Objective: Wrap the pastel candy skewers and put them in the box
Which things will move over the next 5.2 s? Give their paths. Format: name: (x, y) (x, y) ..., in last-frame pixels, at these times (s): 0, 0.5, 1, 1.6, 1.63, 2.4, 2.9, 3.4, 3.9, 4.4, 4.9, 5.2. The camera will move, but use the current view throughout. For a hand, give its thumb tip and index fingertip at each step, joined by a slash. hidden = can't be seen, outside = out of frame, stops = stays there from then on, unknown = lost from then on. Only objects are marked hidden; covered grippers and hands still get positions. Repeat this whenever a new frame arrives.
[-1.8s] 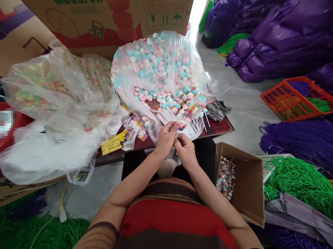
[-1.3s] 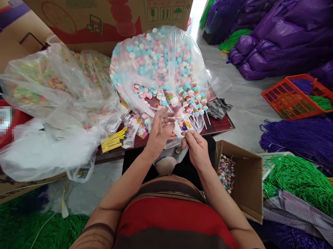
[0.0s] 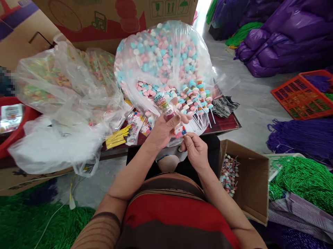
pastel candy skewer: (167, 109) (176, 106) (185, 109) (199, 117) (199, 117) (199, 116) (194, 120) (199, 122) (187, 120) (99, 111) (107, 119) (110, 118)
clear printed candy wrapper: (166, 109) (175, 103) (185, 107) (198, 118) (198, 118) (198, 118) (194, 121) (198, 123) (186, 121) (100, 113) (107, 120) (110, 120)
left hand: (181, 111)/(186, 106) (190, 122)/(191, 122) (187, 124)/(184, 135) (192, 129)/(186, 135) (191, 129)/(186, 135) (182, 130)/(181, 135) (194, 133)/(190, 137) (191, 136)/(186, 140) (183, 135)/(181, 140) (106, 120)/(115, 129) (112, 127)/(118, 134) (114, 127)/(120, 134)
right hand: (185, 136)/(180, 138) (185, 134)/(181, 138) (200, 123)/(196, 116) (208, 106)/(202, 100) (207, 105)/(202, 100) (209, 106)/(208, 99) (201, 109)/(200, 100) (199, 107)/(199, 109) (177, 108)/(183, 109) (140, 117)/(138, 115) (135, 123)/(133, 127) (134, 125)/(132, 129)

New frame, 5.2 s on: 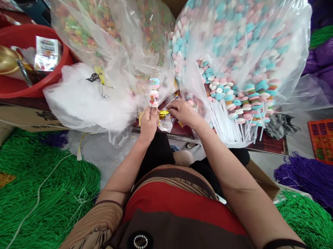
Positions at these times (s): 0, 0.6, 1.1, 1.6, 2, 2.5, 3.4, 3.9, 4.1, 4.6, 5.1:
pastel candy skewer: (155, 93) (154, 93) (158, 87) (162, 89) (163, 89) (162, 89) (161, 85) (174, 77) (177, 79) (172, 79) (174, 80)
clear printed candy wrapper: (155, 94) (154, 94) (158, 88) (162, 90) (163, 90) (162, 90) (161, 86) (174, 79) (176, 81) (172, 80) (174, 81)
gold twist tie: hidden hidden hidden hidden hidden (174, 109) (184, 101) (181, 107) (180, 109) (176, 103) (177, 106)
left hand: (156, 105)/(157, 114) (156, 105)/(157, 113) (160, 99)/(159, 109) (161, 101)/(161, 110) (162, 102)/(161, 111) (162, 101)/(161, 111) (161, 98)/(161, 108) (176, 91)/(178, 102) (176, 93)/(178, 103) (171, 92)/(172, 102) (171, 92)/(173, 102)
right hand: (170, 109)/(165, 112) (168, 112)/(166, 114) (177, 108)/(173, 109) (185, 101)/(178, 99) (178, 108)/(173, 107) (181, 108)/(177, 111) (191, 102)/(189, 107) (184, 108)/(182, 109) (181, 106)/(178, 107) (179, 102)/(181, 108) (182, 99)/(182, 105)

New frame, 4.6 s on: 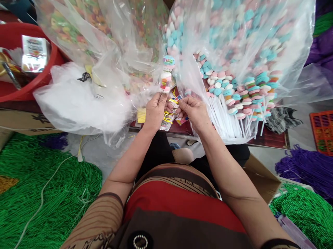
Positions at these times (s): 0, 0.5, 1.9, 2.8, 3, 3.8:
pastel candy skewer: (166, 75) (168, 76) (208, 86) (230, 106) (230, 101) (245, 99)
clear printed candy wrapper: (166, 77) (168, 78) (208, 86) (230, 106) (230, 101) (245, 99)
gold twist tie: (172, 101) (174, 104) (200, 105) (221, 123) (220, 113) (226, 116)
left hand: (166, 89)/(169, 100) (166, 90)/(169, 100) (203, 101)/(194, 115) (227, 114)/(217, 132) (224, 108)/(213, 124) (233, 121)/(226, 120)
right hand: (175, 99)/(177, 106) (179, 96)/(178, 103) (204, 109)/(200, 108) (224, 117)/(214, 124) (223, 113)/(217, 120) (230, 118)/(225, 121)

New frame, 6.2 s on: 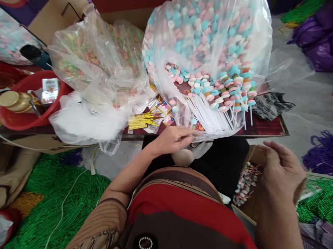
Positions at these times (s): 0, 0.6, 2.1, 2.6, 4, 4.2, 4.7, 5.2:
clear printed candy wrapper: hidden hidden (159, 100) (167, 90) (208, 134) (212, 135) (217, 124) (208, 125)
left hand: (193, 137)/(199, 137) (162, 106)/(161, 106) (154, 93)/(158, 94) (158, 92)/(161, 94) (207, 131)/(196, 137) (208, 134)/(206, 135) (204, 123)/(203, 124) (198, 119)/(198, 122)
right hand: (266, 146)/(266, 143) (227, 143)/(224, 138) (169, 101)/(166, 94) (179, 87)/(178, 75) (220, 129)/(216, 130) (217, 126)/(216, 133) (243, 130)/(226, 124) (221, 132)/(218, 137)

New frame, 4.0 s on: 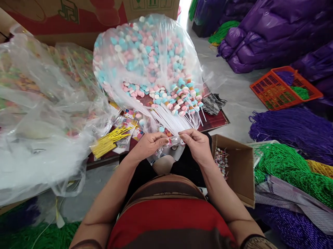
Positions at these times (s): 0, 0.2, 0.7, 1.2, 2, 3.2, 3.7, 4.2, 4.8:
clear printed candy wrapper: (173, 140) (176, 141) (176, 131) (170, 133) hidden (159, 131) (159, 133) (163, 134) (163, 136)
pastel candy skewer: hidden hidden hidden hidden (190, 95) (184, 131) (191, 128) (186, 133) (186, 134)
left hand: (170, 139)/(165, 145) (172, 142)/(172, 142) (166, 132)/(167, 133) (160, 131)/(161, 132) unknown
right hand: (180, 134)/(179, 135) (177, 132)/(179, 138) (193, 133)/(183, 129) (180, 137)/(180, 141) (195, 93)/(190, 97) (202, 133)/(200, 132) (208, 133)/(209, 130) (205, 135)/(205, 135) (205, 135)/(205, 136)

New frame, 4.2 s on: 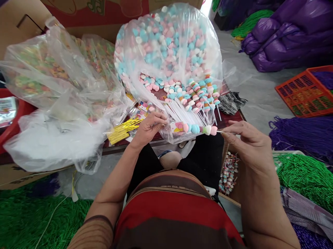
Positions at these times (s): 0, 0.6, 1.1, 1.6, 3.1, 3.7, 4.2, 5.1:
clear printed candy wrapper: (176, 127) (175, 129) (174, 126) (179, 128) (172, 121) (174, 124) (178, 129) (171, 123)
pastel candy skewer: (200, 129) (200, 131) (199, 124) (213, 106) (207, 118) (203, 127) (203, 131) (185, 129)
left hand: (164, 125)/(166, 125) (165, 125)/(166, 127) (164, 122)/(165, 123) (168, 126)/(171, 126) (162, 122)/(163, 123) (163, 124)/(165, 124) (166, 126)/(169, 127) (171, 120)/(176, 122)
right hand: (221, 133)/(221, 133) (221, 133)/(220, 134) (219, 136)/(215, 136) (192, 127)/(192, 125) (212, 137)/(205, 138) (218, 136)/(216, 134) (226, 136)/(222, 134) (206, 134)/(200, 141)

